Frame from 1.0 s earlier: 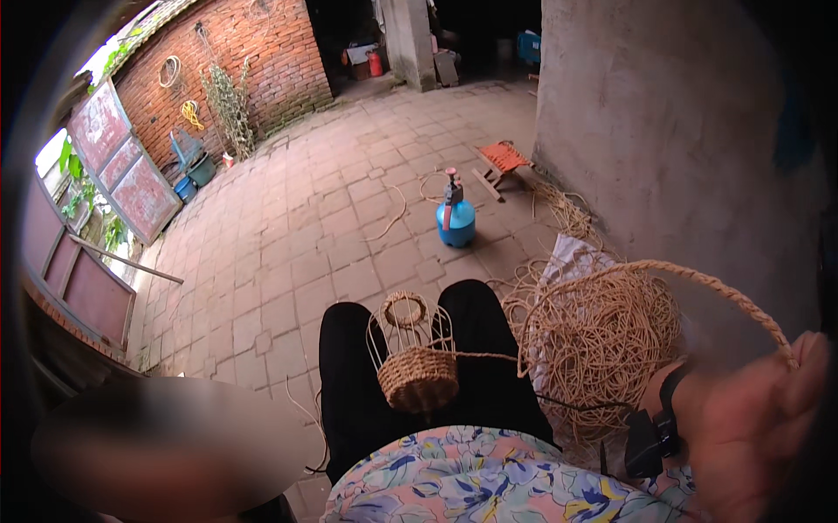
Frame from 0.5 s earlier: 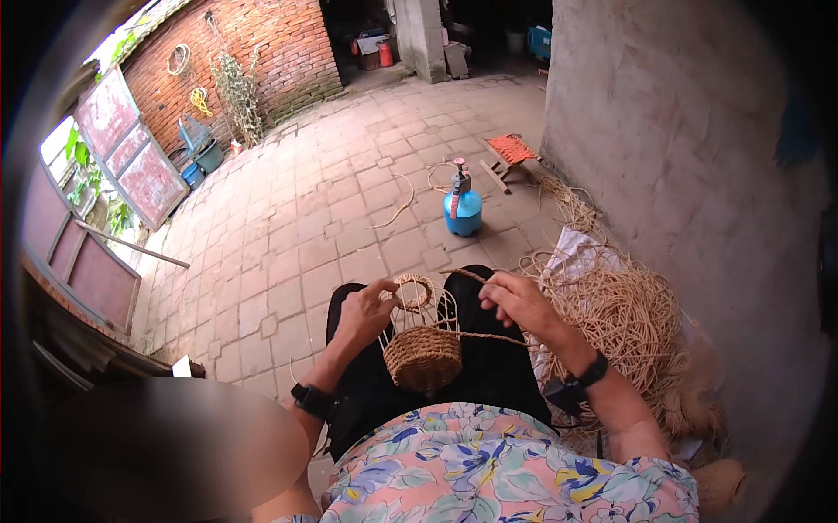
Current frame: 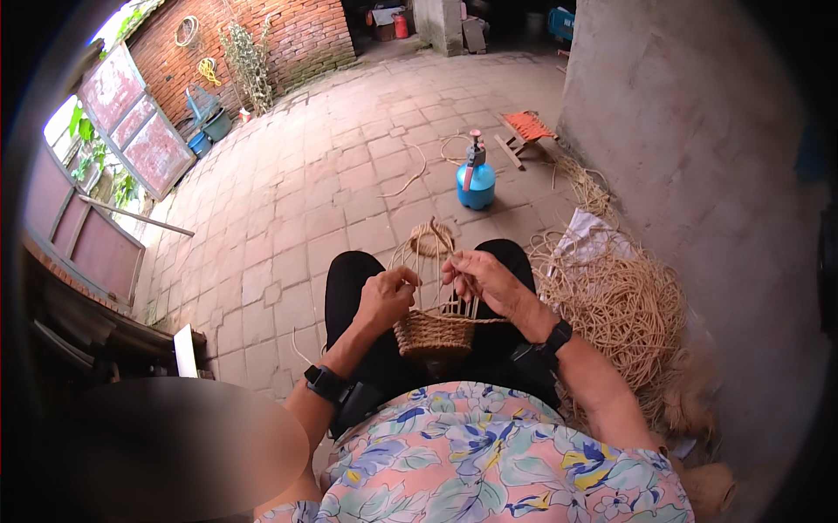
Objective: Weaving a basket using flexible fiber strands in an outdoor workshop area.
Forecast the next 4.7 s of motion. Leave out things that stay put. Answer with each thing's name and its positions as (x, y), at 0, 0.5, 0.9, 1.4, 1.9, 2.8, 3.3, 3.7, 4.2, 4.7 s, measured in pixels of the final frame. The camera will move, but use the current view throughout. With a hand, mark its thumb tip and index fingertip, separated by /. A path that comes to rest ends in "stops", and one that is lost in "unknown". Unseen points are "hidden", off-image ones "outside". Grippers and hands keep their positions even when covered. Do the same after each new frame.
partly woven basket: (432, 298) (424, 293) (427, 284) (426, 271) (421, 270) (426, 276) (424, 276) (430, 289) stops
twisted fiber weaving strand: (458, 268) (480, 291) (486, 317) (478, 306) (472, 357) (471, 348) (483, 328) (446, 305) (424, 303) (456, 295)
left hand: (408, 290)/(414, 287) (379, 296)/(383, 287) (436, 313)/(446, 309) (465, 305)/(485, 291) (456, 303)/(484, 277) (440, 304)/(462, 277) (440, 298)/(464, 276) (381, 304)/(386, 284) (383, 302)/(381, 283) (412, 291)/(425, 262)
right hand: (455, 260)/(446, 270) (498, 292)/(493, 289) (502, 319)/(507, 316) (489, 310)/(495, 304) (477, 307)/(484, 304) (464, 299)/(469, 296) (453, 271)/(460, 263) (473, 276)/(478, 273) (438, 280)/(432, 272) (466, 296)/(468, 293)

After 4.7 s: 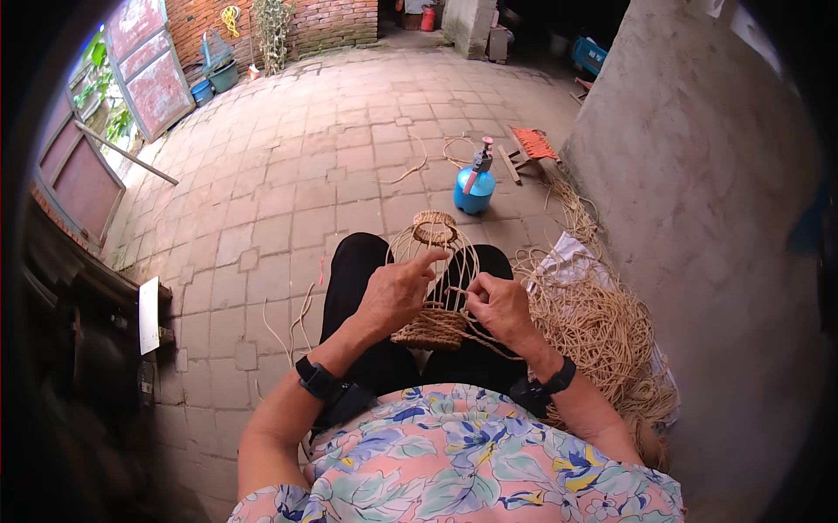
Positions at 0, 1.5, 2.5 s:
twisted fiber weaving strand: (461, 293) (468, 328) (498, 337)
left hand: (421, 282)/(441, 256) (424, 272)/(422, 266) (427, 287)/(435, 289)
right hand: (471, 296)/(473, 294) (469, 274)/(456, 289) (601, 506)/outside

